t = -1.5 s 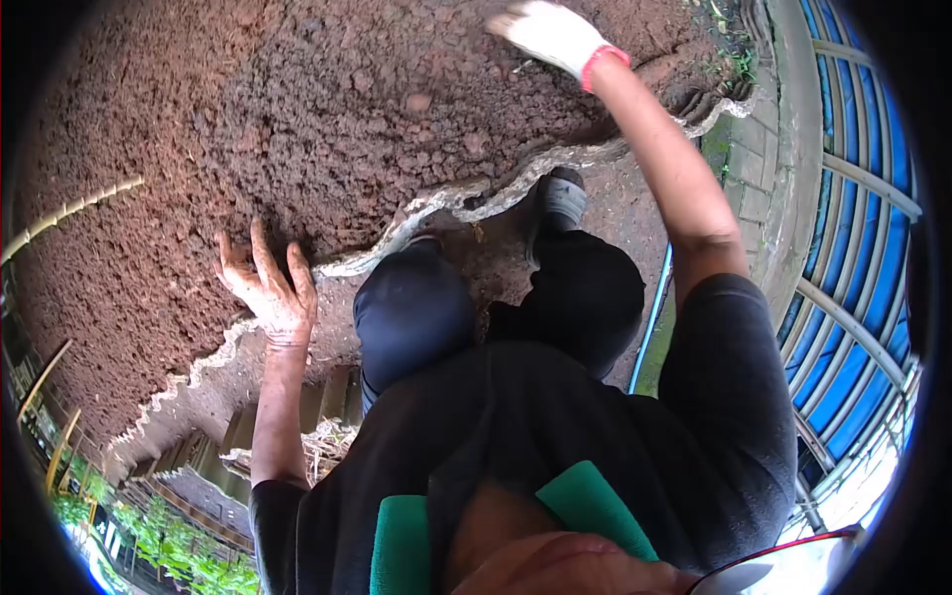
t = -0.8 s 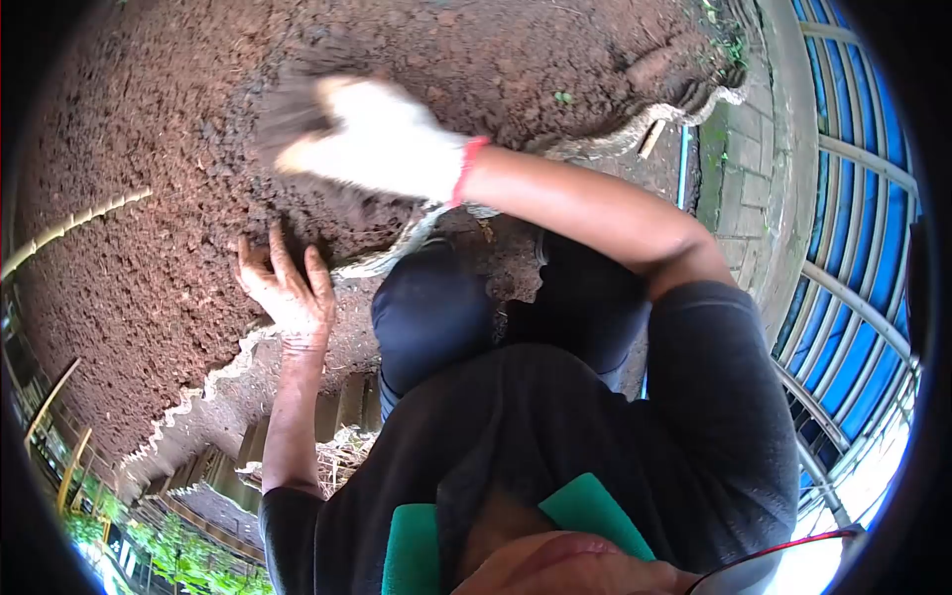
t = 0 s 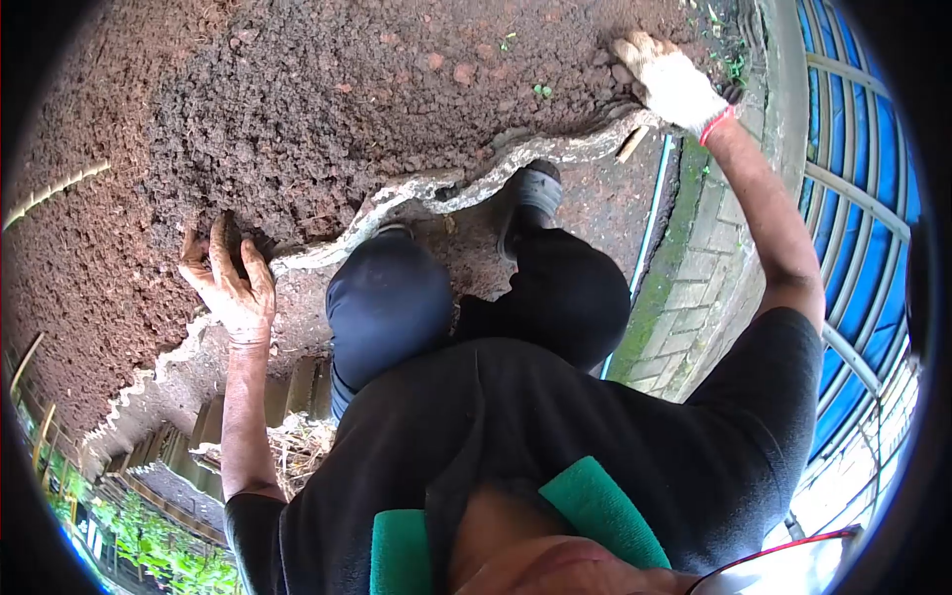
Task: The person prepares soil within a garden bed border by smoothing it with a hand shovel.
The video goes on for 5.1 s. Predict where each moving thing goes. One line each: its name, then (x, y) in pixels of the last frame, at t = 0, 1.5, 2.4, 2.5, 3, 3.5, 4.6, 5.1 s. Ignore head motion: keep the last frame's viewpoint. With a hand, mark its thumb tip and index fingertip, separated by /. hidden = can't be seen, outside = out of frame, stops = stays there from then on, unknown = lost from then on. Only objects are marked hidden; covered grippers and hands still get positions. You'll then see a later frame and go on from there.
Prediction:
muddy hand shovel: (614, 65) (562, 55) (549, 37) (542, 37) outside hidden hidden (556, 18)
right hand: (642, 71)/(615, 38) outside outside outside outside outside unknown

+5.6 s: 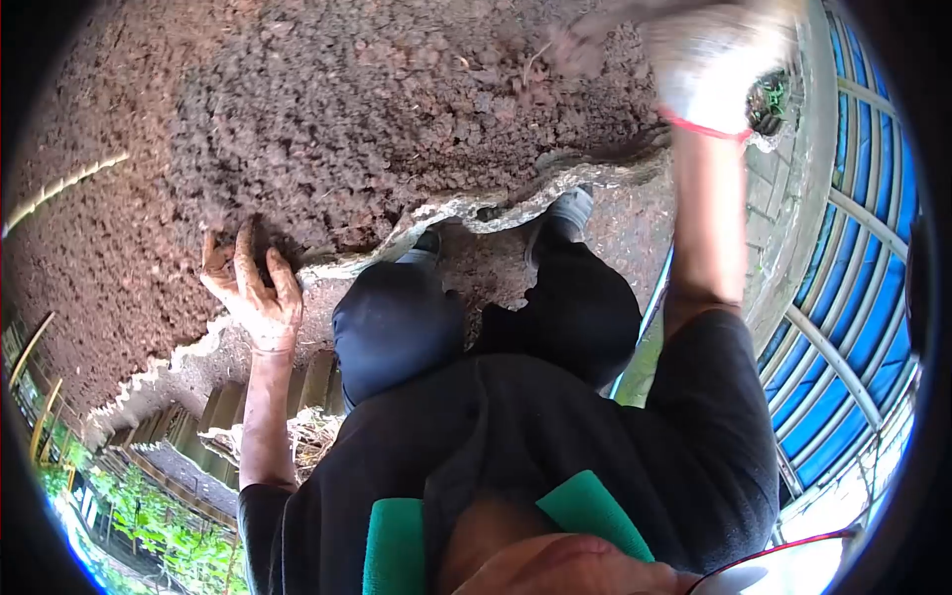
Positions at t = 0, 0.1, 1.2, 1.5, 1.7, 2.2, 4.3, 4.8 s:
muddy hand shovel: (610, 18) (615, 18) (668, 18) (575, 1) outside outside (752, 21) hidden

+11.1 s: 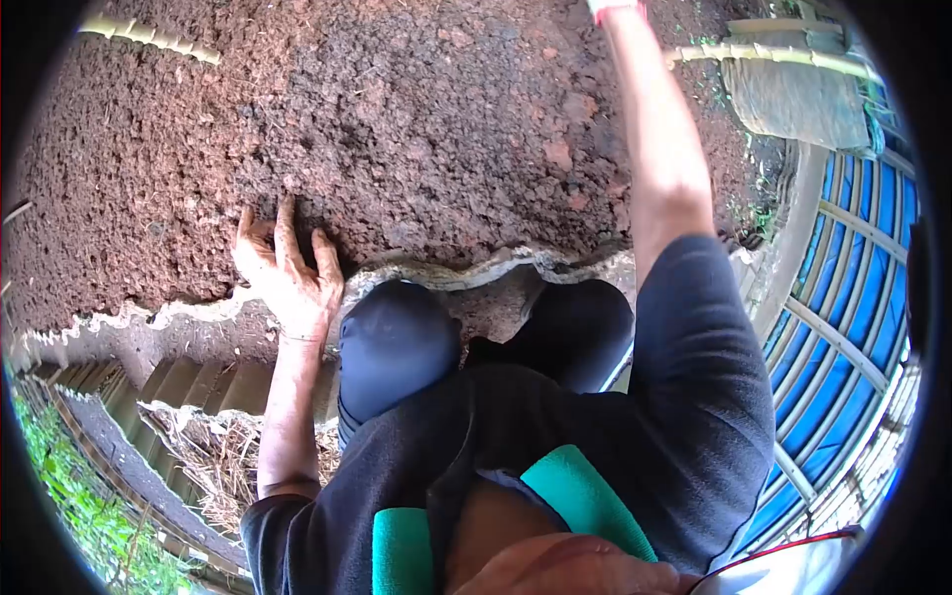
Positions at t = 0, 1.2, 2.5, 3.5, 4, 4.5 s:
muddy hand shovel: hidden (766, 62) (611, 65) (647, 55) hidden hidden

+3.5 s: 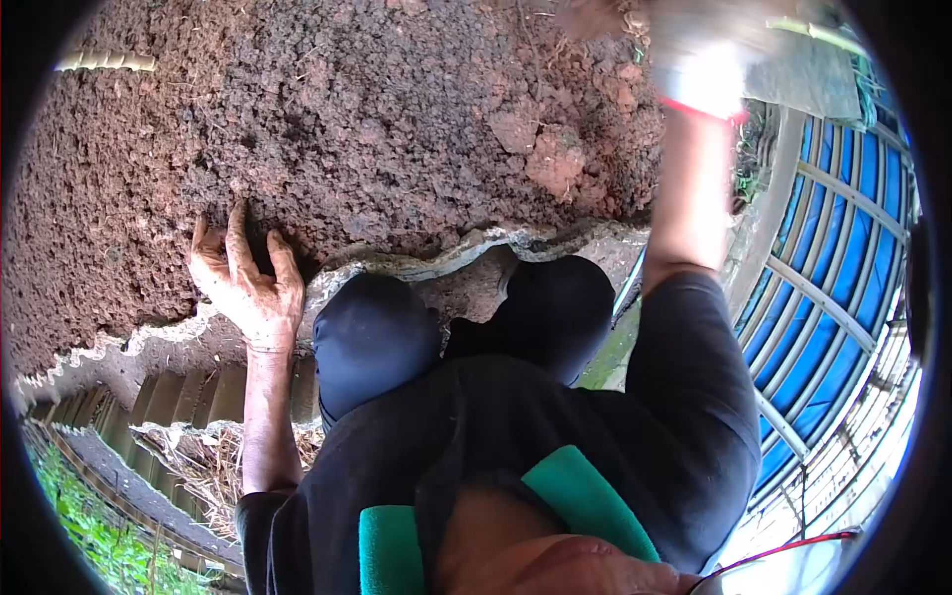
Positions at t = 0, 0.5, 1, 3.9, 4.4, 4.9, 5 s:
muddy hand shovel: (625, 15) hidden hidden hidden hidden hidden outside
left hand: (266, 234)/(235, 201) (263, 238)/(214, 207) (262, 238)/(225, 204) unknown

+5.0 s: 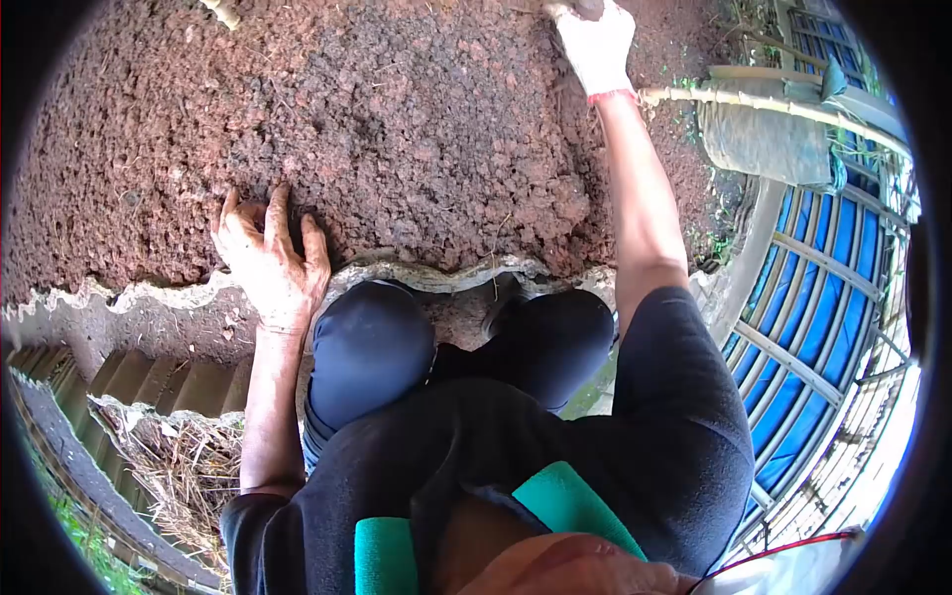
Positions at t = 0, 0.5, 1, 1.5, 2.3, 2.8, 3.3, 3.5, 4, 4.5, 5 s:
muddy hand shovel: (586, 7) (617, 26) (655, 53) (702, 94) (684, 221) (677, 305) (680, 303) (675, 298) (710, 335) (636, 300) (662, 324)
reddish-brown soil clod: hidden hidden hidden hidden hidden hidden hidden hidden (581, 166) (570, 193) (549, 194)
left hand: (303, 218)/(281, 181) (297, 215)/(279, 179) (297, 216)/(280, 179) (298, 217)/(277, 181) (565, 237)/(581, 182) (584, 233)/(611, 180) (573, 217)/(575, 171) (570, 231)/(568, 181) (597, 146)/(575, 142) (584, 190)/(576, 174) (530, 208)/(528, 184)
right hand: (557, 4)/(572, 3) outside outside (745, 60)/(750, 54) (740, 217)/(745, 215) (656, 323)/(682, 297) (675, 323)/(666, 303) (693, 302)/(677, 287) (666, 348)/(695, 351) (607, 329)/(636, 319) (660, 363)/(687, 328)

